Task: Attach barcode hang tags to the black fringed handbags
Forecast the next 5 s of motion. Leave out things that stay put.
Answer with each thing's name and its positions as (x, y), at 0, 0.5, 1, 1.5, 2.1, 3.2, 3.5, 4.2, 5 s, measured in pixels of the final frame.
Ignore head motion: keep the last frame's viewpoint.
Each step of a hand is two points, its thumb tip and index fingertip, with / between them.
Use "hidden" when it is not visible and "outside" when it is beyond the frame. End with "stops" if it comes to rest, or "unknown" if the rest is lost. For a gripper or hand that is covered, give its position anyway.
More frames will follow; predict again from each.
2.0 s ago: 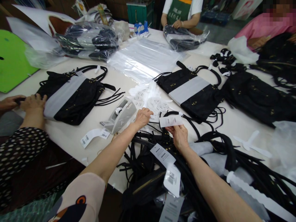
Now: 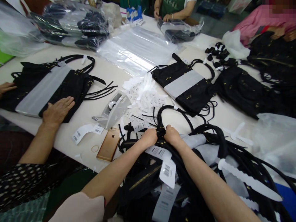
left hand: (155, 135)/(155, 136) (154, 135)/(153, 136) (153, 135)/(153, 136) (152, 134)/(153, 136) (154, 132)/(154, 135) (154, 132)/(157, 131) (156, 134)/(159, 134) (157, 135)/(161, 134) (160, 130)/(161, 134)
right hand: (167, 134)/(167, 129) (157, 136)/(160, 136) (160, 132)/(160, 130) (162, 128)/(160, 127) (164, 129)/(164, 127) (161, 128)/(164, 126) (161, 128)/(163, 127) (161, 130)/(164, 132) (161, 132)/(162, 133)

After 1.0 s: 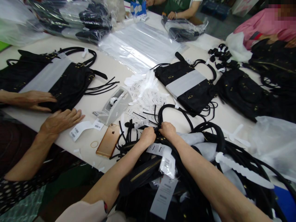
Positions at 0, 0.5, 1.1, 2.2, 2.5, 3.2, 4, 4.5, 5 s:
left hand: (153, 132)/(153, 133) (153, 132)/(154, 133) (154, 129)/(154, 132) (155, 129)/(158, 129) (157, 132)/(160, 132) (158, 133)/(161, 132) (161, 128)/(161, 132) (147, 125)/(151, 126) (145, 122)/(149, 124)
right hand: (160, 130)/(161, 128) (163, 126)/(161, 125) (165, 127)/(165, 125) (162, 126)/(165, 125) (161, 126)/(164, 125) (162, 128)/(165, 130) (161, 130)/(163, 131) (164, 122)/(163, 123) (162, 121)/(163, 122)

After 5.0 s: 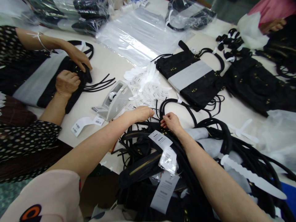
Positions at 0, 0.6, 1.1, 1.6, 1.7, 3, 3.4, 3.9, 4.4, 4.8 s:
white barcode hang tag: hidden (146, 118) (151, 127) (152, 128) (152, 128) (155, 126) stops
left hand: (146, 117)/(149, 119) (153, 113)/(157, 113) (156, 121)/(158, 115) (156, 122)/(159, 116) (156, 121)/(160, 117) (157, 117)/(157, 116) stops
right hand: (163, 117)/(164, 117) (161, 116)/(162, 117) (159, 118)/(160, 118) (158, 120)/(157, 120) (158, 121)/(156, 121) (160, 118)/(159, 119) stops

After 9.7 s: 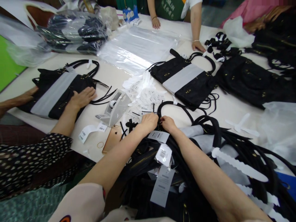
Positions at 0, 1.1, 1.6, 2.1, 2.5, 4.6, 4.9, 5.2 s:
black fringed handbag: (149, 157) hidden hidden hidden hidden (153, 152) stops
rounded white barcode tag: (163, 155) hidden hidden hidden hidden hidden (156, 152) (152, 142)
small shiny white tag: hidden hidden hidden hidden hidden (160, 113) (167, 118) (166, 121)
right hand: (163, 123)/(159, 119) (283, 116)/(272, 114) (255, 165)/(261, 166) (248, 162)/(252, 161) (256, 160)/(254, 162) (160, 112)/(160, 105) (168, 118)/(168, 112) (168, 120)/(165, 114)

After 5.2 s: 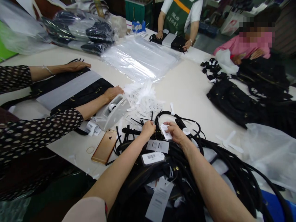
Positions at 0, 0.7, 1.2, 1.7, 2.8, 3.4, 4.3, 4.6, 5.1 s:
small shiny white tag: (166, 131) (163, 131) (163, 123) hidden hidden hidden hidden hidden hidden
left hand: (156, 127)/(156, 124) (158, 124)/(158, 123) (162, 124)/(163, 125) (160, 125)/(160, 126) (159, 128)/(159, 124) (156, 138)/(157, 135) stops
right hand: (168, 131)/(165, 124) (166, 131)/(163, 127) (166, 128)/(161, 119) (161, 129)/(160, 129) (162, 127)/(160, 130) (163, 135)/(161, 136) (163, 137)/(163, 136) (162, 136)/(163, 136) (160, 136)/(162, 134)

